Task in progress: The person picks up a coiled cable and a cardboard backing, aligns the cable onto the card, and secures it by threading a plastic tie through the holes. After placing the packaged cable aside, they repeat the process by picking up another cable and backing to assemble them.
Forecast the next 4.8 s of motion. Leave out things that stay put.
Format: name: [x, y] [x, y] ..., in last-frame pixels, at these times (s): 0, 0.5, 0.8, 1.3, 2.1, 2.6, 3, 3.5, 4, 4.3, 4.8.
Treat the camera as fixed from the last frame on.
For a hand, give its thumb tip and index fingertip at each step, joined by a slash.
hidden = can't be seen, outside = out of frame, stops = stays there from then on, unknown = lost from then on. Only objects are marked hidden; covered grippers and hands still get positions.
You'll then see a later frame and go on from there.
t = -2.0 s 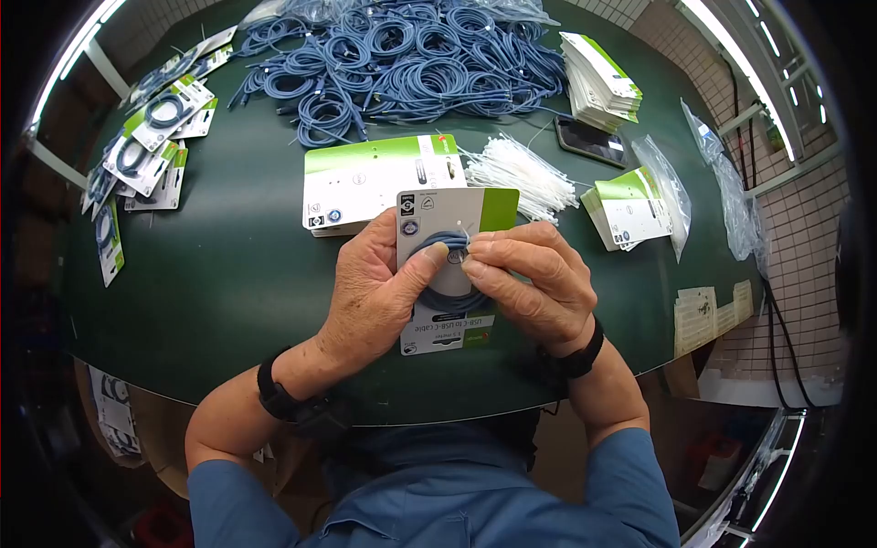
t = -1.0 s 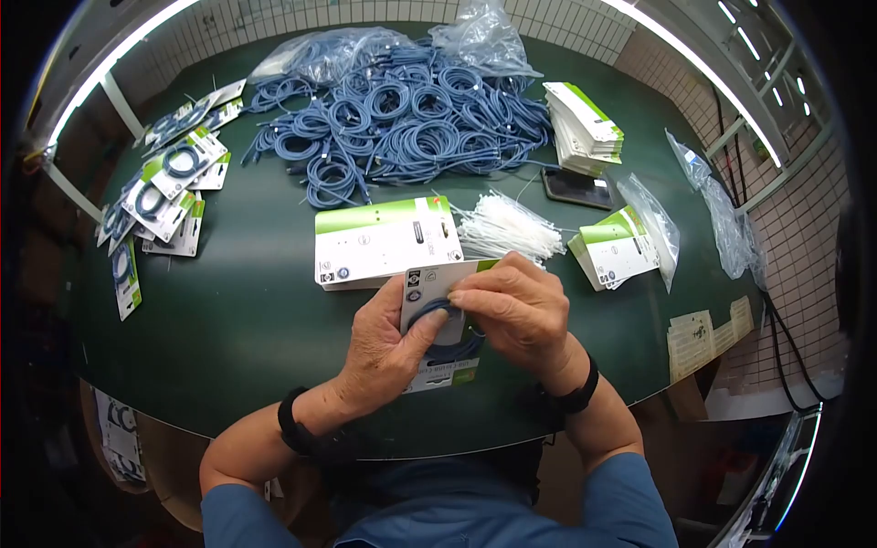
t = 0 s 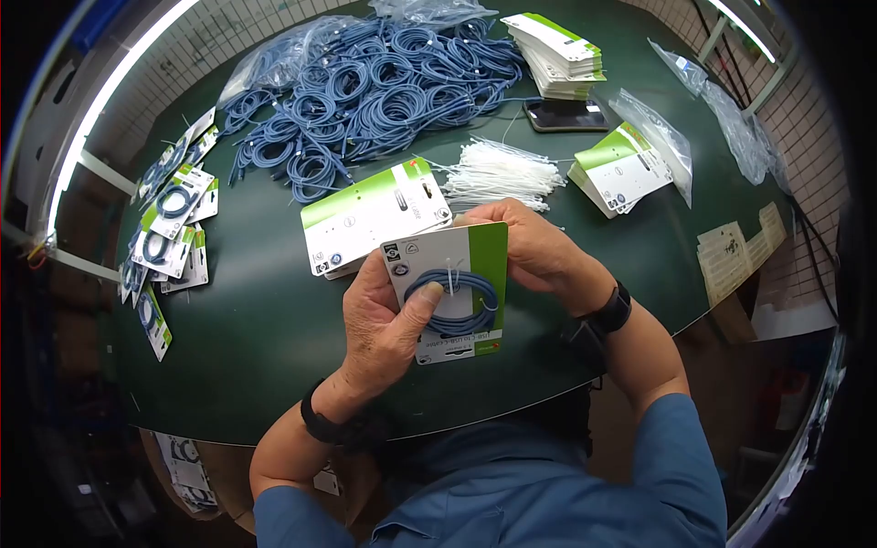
green and white backing card: [449, 293] [457, 300] [453, 304] [438, 314] [418, 283] [427, 279] [447, 258] [450, 254] [448, 248] [435, 253] [422, 259]
coiled blue cable: [451, 303] [455, 307] [451, 309] [440, 320] [420, 286] [428, 276] [443, 250] [444, 250] [444, 238] [432, 245] [416, 251]
white plastic zip tie: [452, 278] [460, 284] [457, 283] [436, 294] [410, 253] [418, 244] [441, 214] [439, 214] [445, 200] [427, 207] [416, 211]
left hand: [437, 288]/[425, 239] [445, 294]/[437, 248] [445, 291]/[435, 247] [425, 273]/[415, 257] [416, 266]/[394, 231] [410, 256]/[396, 222] [454, 298]/[449, 267] [450, 293]/[453, 272] [410, 251]/[380, 213] [408, 247]/[419, 235] [383, 239]/[401, 250]
right hand: [458, 238]/[454, 247] [458, 246]/[456, 244] [447, 237]/[454, 240] [446, 231]/[444, 228] [430, 263]/[421, 239] [439, 249]/[430, 233] [461, 218]/[456, 210] [457, 224]/[460, 217] [465, 206]/[464, 199] [459, 222]/[449, 208] [431, 268]/[424, 237]

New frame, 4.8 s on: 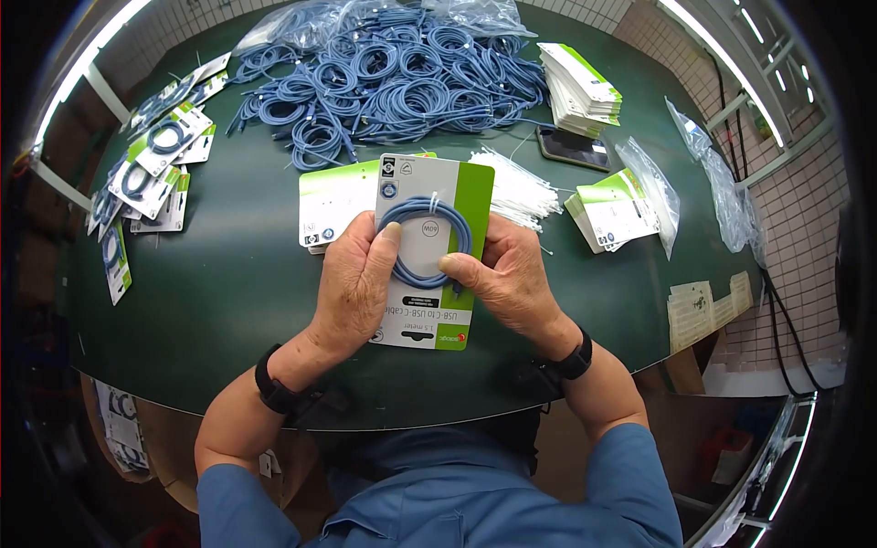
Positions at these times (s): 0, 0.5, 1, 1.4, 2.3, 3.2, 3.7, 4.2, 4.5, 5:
green and white backing card: [428, 252] [433, 247] [440, 266] [445, 258] [431, 271] [400, 246] [398, 245] [425, 266] [422, 267] [442, 200]
coiled blue cable: [423, 242] [431, 240] [438, 260] [443, 254] [428, 265] [399, 238] [397, 235] [424, 257] [422, 260] [461, 195]
white plastic zip tie: [433, 203] [438, 204] [450, 225] [452, 219] [439, 228] [400, 200] [398, 198] [434, 219] [430, 222] [504, 183]
left hand: [393, 224]/[405, 239] [415, 235]/[415, 229] [411, 250]/[411, 250] [423, 237]/[419, 212] [421, 243]/[415, 217] [383, 218]/[377, 199] [383, 217]/[378, 199] [412, 237]/[407, 213] [406, 234]/[410, 214] [404, 234]/[399, 194]
right hand: [441, 263]/[433, 230] [446, 249]/[439, 225] [463, 234]/[455, 232] [465, 233]/[458, 227] [444, 248]/[440, 235] [437, 276]/[427, 221] [432, 270]/[424, 218] [449, 242]/[438, 241] [442, 250]/[434, 240] [491, 218]/[485, 191]

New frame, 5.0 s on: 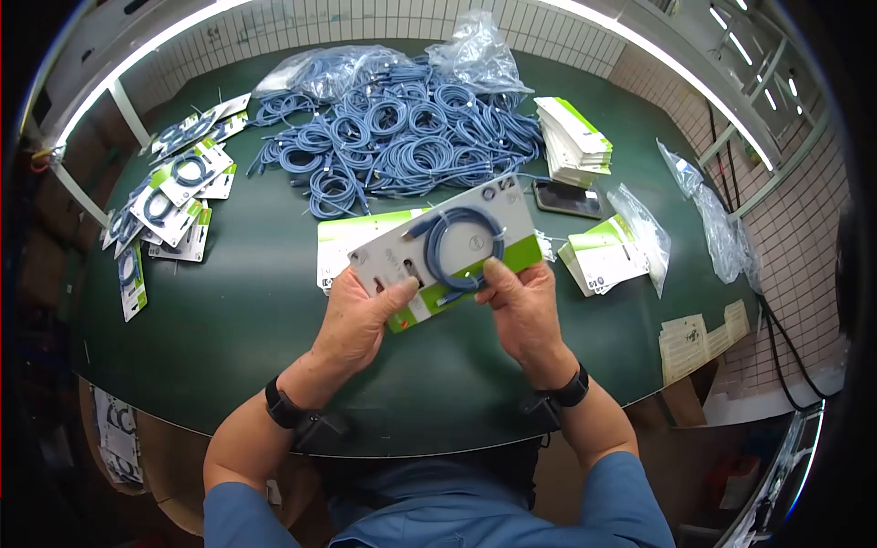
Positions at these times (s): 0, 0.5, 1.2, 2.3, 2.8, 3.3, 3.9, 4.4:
green and white backing card: [445, 252] [423, 281] [417, 279] [443, 259] [443, 263] [451, 264] [426, 278] [420, 284]
coiled blue cable: [462, 248] [435, 300] [424, 304] [440, 282] [438, 286] [443, 283] [428, 299] [422, 305]
white plastic zip tie: [499, 237] [468, 276] [423, 332] hidden hidden hidden [420, 327] [415, 334]
left hand: [413, 280]/[409, 246] [398, 276]/[382, 231] [412, 289]/[422, 269] [429, 305]/[422, 277] [449, 323]/[442, 304] [434, 321]/[442, 304] [397, 284]/[412, 258] [394, 288]/[406, 269]
right hand: [487, 267]/[483, 244] [457, 297]/[466, 241] [446, 303]/[447, 283] [464, 280]/[467, 264] [457, 290]/[464, 277] [461, 288]/[472, 277] [446, 297]/[459, 288] [440, 308]/[449, 291]

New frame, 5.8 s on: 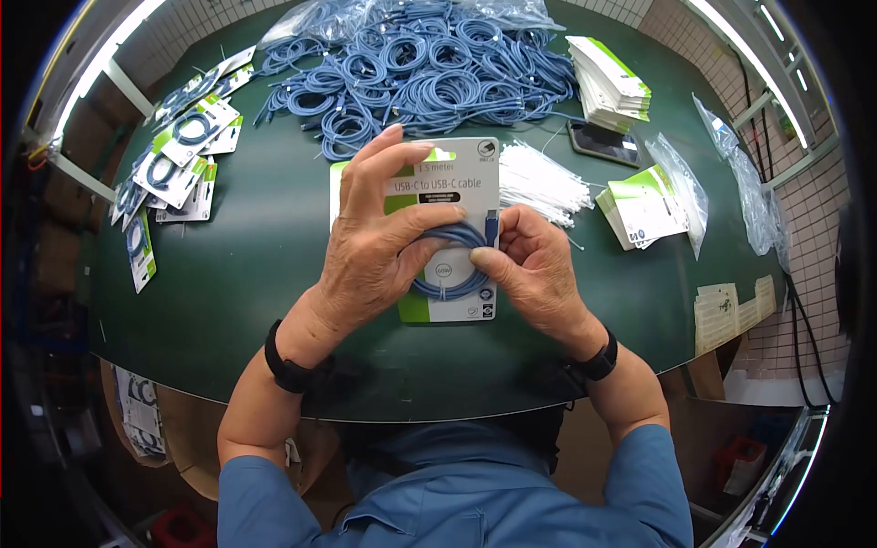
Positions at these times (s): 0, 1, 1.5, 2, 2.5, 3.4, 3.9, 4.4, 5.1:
green and white backing card: [444, 232] [446, 223] [449, 226] [446, 226] [446, 228] [452, 224] [479, 201] [481, 210] [491, 191]
coiled blue cable: [447, 260] [448, 251] [456, 253] [458, 255] [453, 256] [455, 252] [477, 226] [480, 235] [487, 215]
white plastic zip tie: [443, 293] [444, 285] [455, 289] [454, 288] [454, 284] [455, 283] [476, 259] [478, 268] [481, 251]
left hand: [440, 236]/[437, 217] [440, 239]/[402, 231] [459, 236]/[452, 204] [444, 232]/[458, 212] [437, 232]/[444, 211] [441, 216]/[447, 203] [437, 210]/[440, 184] [464, 242]/[469, 209] [473, 253]/[476, 233]
right hand: [472, 258]/[480, 239] [473, 254]/[485, 234] [480, 243]/[472, 223] [487, 231]/[469, 219] [473, 239]/[462, 225] [482, 236]/[473, 226] [506, 216]/[496, 210] [500, 223]/[486, 206] [522, 205]/[505, 193]

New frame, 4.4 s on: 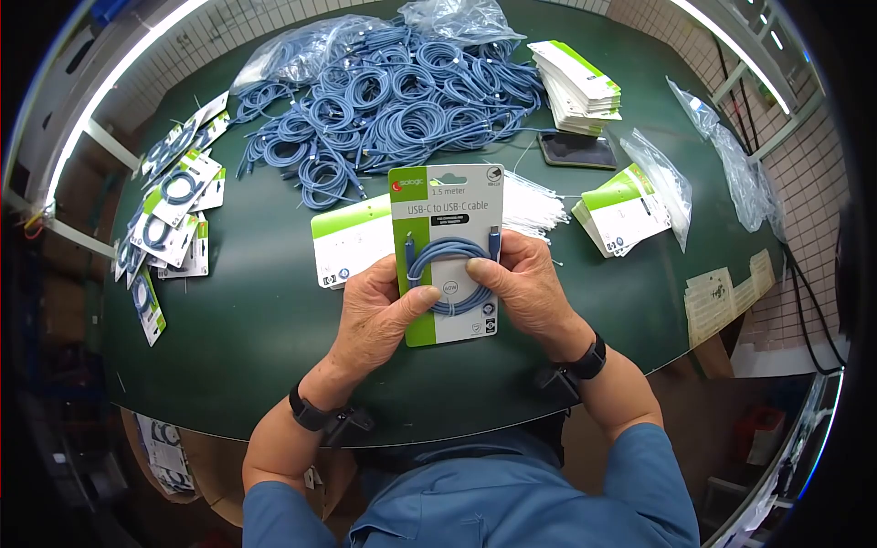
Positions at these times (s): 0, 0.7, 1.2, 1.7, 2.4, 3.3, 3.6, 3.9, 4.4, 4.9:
green and white backing card: [448, 255] [455, 236] [450, 260] [326, 231] [171, 194] [174, 194] [183, 189] [195, 184] stops
coiled blue cable: [451, 277] [455, 258] [449, 273] [335, 239] [167, 193] [178, 186] [180, 184] [203, 179] stops
white plastic zip tie: [451, 310] [452, 294] [449, 310] [341, 277] hidden hidden hidden hidden hidden hidden
left hand: [434, 289]/[437, 255] [444, 297]/[448, 274] [425, 285]/[441, 271] [305, 261]/[323, 247] [176, 194]/[186, 189] [162, 211]/[165, 206] [181, 203]/[194, 196] [253, 230]/[260, 213] [362, 241]/[365, 220] [379, 150]/[382, 131]
right hand: [466, 267]/[453, 249] [483, 249]/[469, 236] [479, 251]/[461, 253] [478, 245]/[470, 252] [468, 257]/[461, 263] [464, 256]/[457, 266] [490, 229]/[472, 240] [516, 215]/[498, 221] [493, 233]/[494, 230] outside

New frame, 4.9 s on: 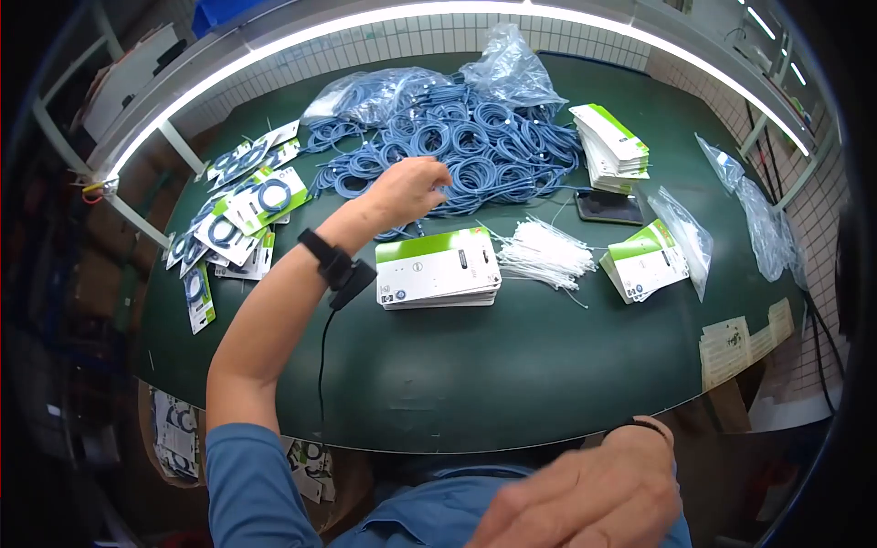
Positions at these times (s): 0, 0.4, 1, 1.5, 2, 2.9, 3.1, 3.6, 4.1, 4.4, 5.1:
coiled blue cable: hidden [475, 174] [476, 157] [472, 269] [480, 283] [479, 260] [479, 262] [500, 266] [500, 253] [468, 292] [461, 321]
left hand: [441, 195]/[444, 179] [474, 211]/[476, 194] [480, 166]/[474, 168] [461, 296]/[467, 278] [467, 293]/[476, 284] [463, 301]/[493, 280] [466, 301]/[493, 283] [470, 307]/[488, 299] [450, 276]/[428, 235] [451, 284]/[458, 251] [459, 305]/[469, 290]
right hand: outside [747, 474]/[473, 489] [729, 480]/[485, 517] [531, 264]/[505, 303] [517, 270]/[495, 305] [508, 290]/[489, 254] [506, 293]/[490, 254] [547, 250]/[526, 289] [544, 256]/[515, 289] [501, 283]/[479, 313] [466, 319]/[470, 333]

